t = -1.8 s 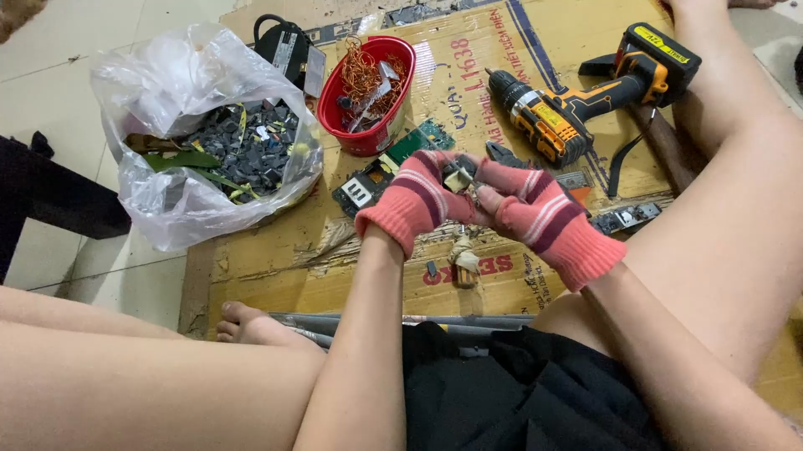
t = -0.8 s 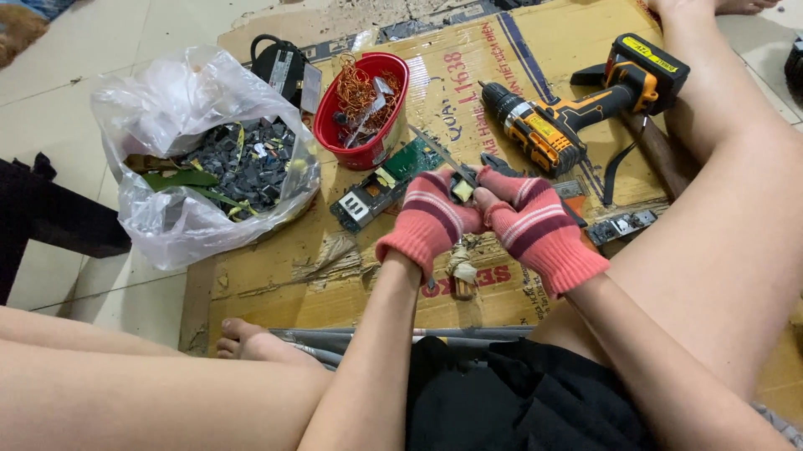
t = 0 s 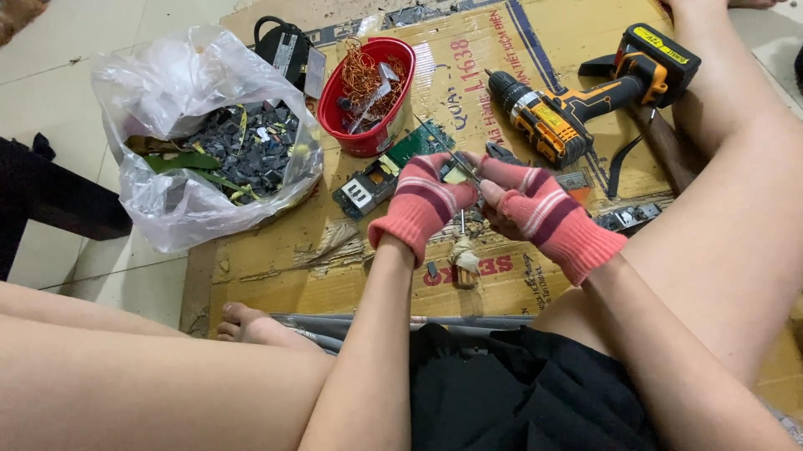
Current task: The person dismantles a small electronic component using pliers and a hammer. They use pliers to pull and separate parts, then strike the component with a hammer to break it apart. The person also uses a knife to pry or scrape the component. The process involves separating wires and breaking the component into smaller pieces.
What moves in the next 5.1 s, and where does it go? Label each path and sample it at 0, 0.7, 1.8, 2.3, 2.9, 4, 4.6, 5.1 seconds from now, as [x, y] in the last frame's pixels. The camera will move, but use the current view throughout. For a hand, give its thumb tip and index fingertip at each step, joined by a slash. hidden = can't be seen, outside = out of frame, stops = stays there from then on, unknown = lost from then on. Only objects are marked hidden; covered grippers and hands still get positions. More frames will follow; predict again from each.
small circuit board piece with yellow transformer: [457, 173] [451, 179] [452, 175] [448, 180] [449, 192] [449, 198] [449, 185] [452, 178]
knife with yellow handle: [464, 168] [464, 173] [463, 169] [452, 174] [460, 192] [456, 183] [451, 176] [457, 171]
left hand: [477, 183]/[458, 163] [468, 198]/[463, 166] [465, 191]/[451, 164] [461, 197]/[459, 168] [449, 182]/[447, 163] [422, 163]/[432, 156] [413, 155]/[430, 150] [413, 157]/[433, 148]
right hand: [479, 183]/[470, 165] [482, 185]/[459, 172] [477, 193]/[456, 157] [462, 193]/[454, 174] [467, 202]/[456, 185] [476, 199]/[452, 182] [463, 194]/[455, 170] [461, 193]/[457, 168]

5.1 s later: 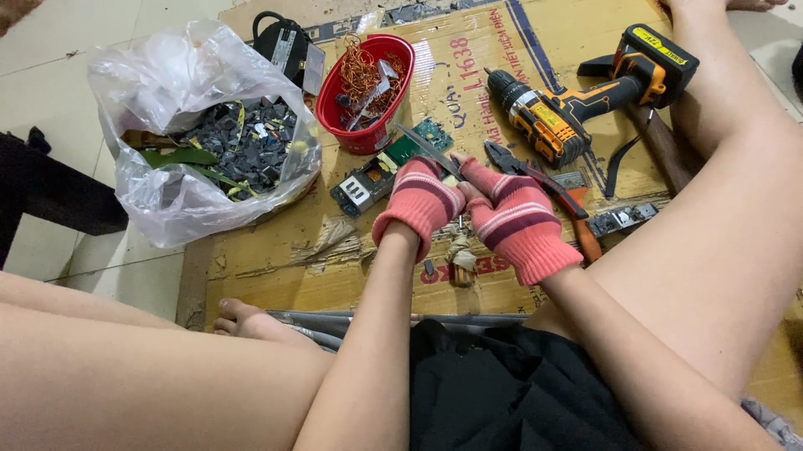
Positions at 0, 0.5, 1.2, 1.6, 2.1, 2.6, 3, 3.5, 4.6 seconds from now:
small circuit board piece with yellow transformer: [449, 177] [453, 170] [448, 201] [468, 148] [458, 135] [453, 138] [457, 144] [459, 156] [468, 154]
knife with yellow handle: [454, 170] [497, 150] [456, 193] [491, 178] [473, 155] [488, 155] [492, 147] [489, 145] [510, 176]
left hand: [410, 156]/[430, 147] [462, 199]/[452, 170] [452, 217]/[456, 188] [458, 167]/[460, 133] [438, 119]/[453, 106] [434, 119]/[442, 117] [440, 130]/[448, 133] [444, 150]/[450, 151] [446, 146]/[446, 146]
right hand: [457, 192]/[454, 168] [495, 173]/[483, 154] [475, 207]/[459, 176] [503, 145]/[477, 160] [471, 162]/[473, 138] [474, 150]/[472, 129] [480, 157]/[478, 136] [464, 159]/[471, 134] [523, 137]/[500, 143]

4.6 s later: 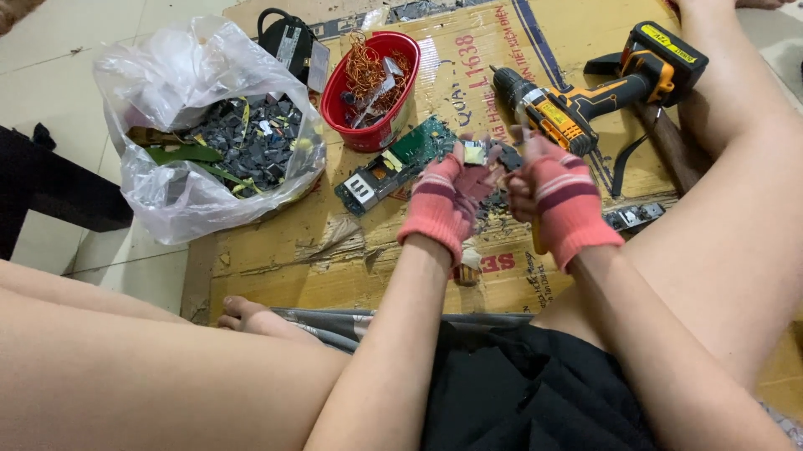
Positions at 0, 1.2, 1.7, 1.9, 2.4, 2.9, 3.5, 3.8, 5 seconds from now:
small circuit board piece with yellow transformer: [474, 153] [429, 187] [422, 182] [429, 185] [457, 178] [434, 157] [424, 151] [425, 157] [429, 177]
knife with yellow handle: [528, 169] [489, 188] [496, 190] [518, 194] [495, 197] stops
pliers with red and black handles: [508, 155] [508, 155] [508, 155] [508, 155] [522, 169] [533, 165] [470, 207] [467, 207] [458, 229]
left hand: [453, 145]/[453, 145] [410, 170]/[421, 172] [411, 171]/[400, 178] [414, 177]/[396, 179] [438, 174]/[440, 169] [418, 160]/[424, 141] [412, 144]/[424, 127] [429, 149]/[441, 132] [417, 117]/[434, 157]
right hand: [530, 136]/[507, 142] [503, 202]/[492, 192] [509, 203]/[504, 183] [514, 201]/[513, 180] [520, 197]/[524, 184] [535, 188]/[536, 185] [481, 230]/[469, 225] [475, 230]/[461, 224] [471, 261]/[458, 247]

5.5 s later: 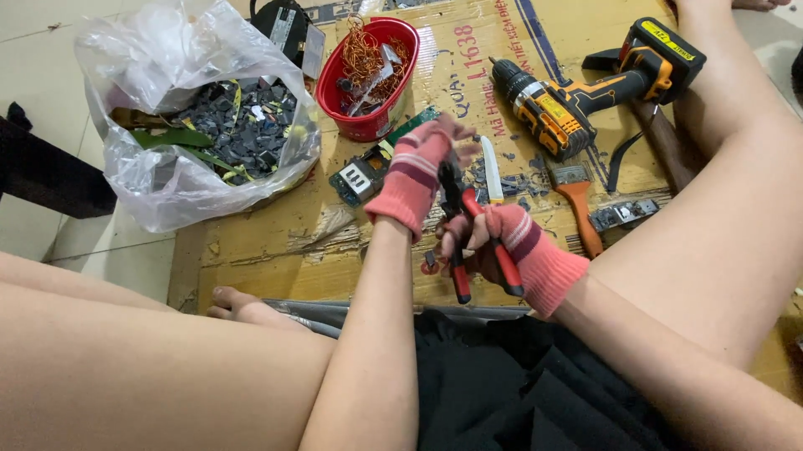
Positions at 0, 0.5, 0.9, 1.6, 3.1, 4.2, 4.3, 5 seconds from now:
small circuit board piece with yellow transformer: hidden hidden hidden hidden hidden hidden [429, 174] [434, 145]
pliers with red and black handles: [464, 213] [483, 224] [467, 224] [460, 220] [483, 231] [524, 191] [521, 190] [480, 203]
left hand: [445, 106]/[462, 124] [497, 144]/[490, 140] [451, 117]/[459, 151] [426, 121]/[443, 148] [468, 153]/[447, 193] [413, 162]/[432, 188] [414, 158]/[432, 187] [438, 162]/[426, 136]
right hand: [470, 239]/[452, 231] [498, 256]/[494, 241] [468, 228]/[463, 258] [442, 272]/[449, 271] [474, 240]/[469, 232] [509, 216]/[510, 212] [506, 214]/[508, 212] [480, 232]/[481, 239]

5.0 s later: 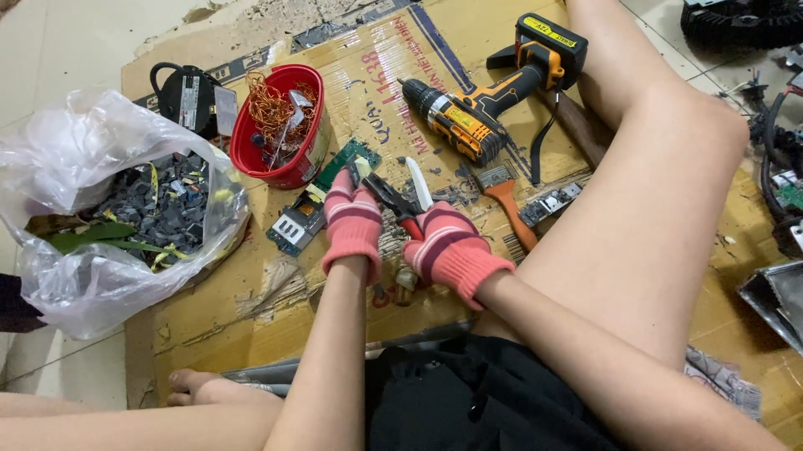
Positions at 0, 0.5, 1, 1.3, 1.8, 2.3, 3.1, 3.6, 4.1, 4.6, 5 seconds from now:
small circuit board piece with yellow transformer: [360, 169] [371, 172] [373, 175] [372, 182] [371, 192] [364, 202] [379, 204] [415, 204] [418, 185] [421, 190] [424, 202]
pliers with red and black handles: [408, 219] [414, 214] [417, 217] [418, 217] [415, 232] [415, 229] [445, 194] [518, 218] stops
left hand: [367, 185]/[352, 162] [369, 191]/[365, 162] [372, 195]/[374, 164] [380, 194]/[381, 160] [398, 213]/[388, 179] [390, 216]/[381, 189] [401, 207]/[395, 189] [417, 208]/[411, 196] [418, 204]/[416, 197] [423, 207]/[423, 199] [419, 191]/[411, 212]
right hand: [415, 247]/[419, 254] [422, 243]/[429, 248] [426, 243]/[432, 252] [433, 258]/[424, 245] [432, 273]/[430, 267] [429, 261]/[441, 260] [445, 196]/[456, 184] [433, 200]/[425, 194] [420, 198]/[425, 202] [414, 187]/[421, 186] [419, 180]/[428, 183]

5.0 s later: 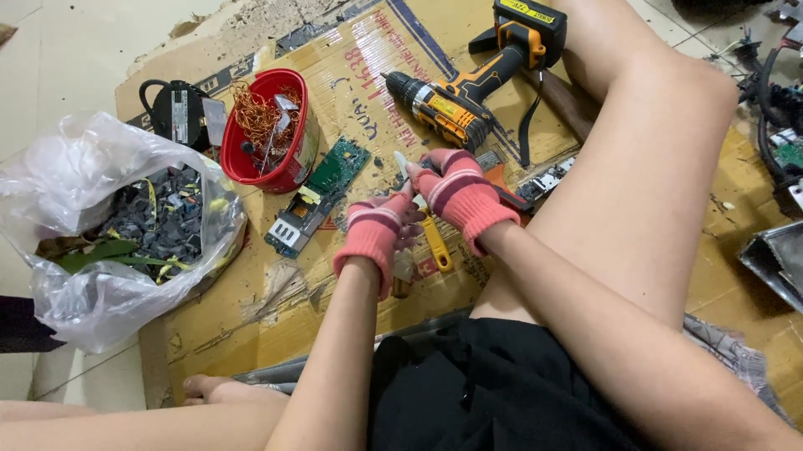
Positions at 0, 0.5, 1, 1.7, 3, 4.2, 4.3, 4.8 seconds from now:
small circuit board piece with yellow transformer: [415, 192] [402, 189] [406, 181] [401, 171] [398, 167] [400, 162] [397, 167] [388, 166]
left hand: [409, 181]/[405, 203] [414, 185]/[409, 194] [416, 190]/[414, 193] [403, 184]/[398, 179] [375, 173]/[374, 174] [390, 166]/[383, 167] [395, 171]/[382, 171] [358, 152]/[376, 177]
right hand: [404, 170]/[417, 172] [397, 174]/[409, 166] [421, 161]/[419, 159] [415, 171]/[419, 161] [390, 182]/[400, 142] [393, 173]/[394, 152] [394, 177]/[392, 153] [388, 165]/[379, 146]

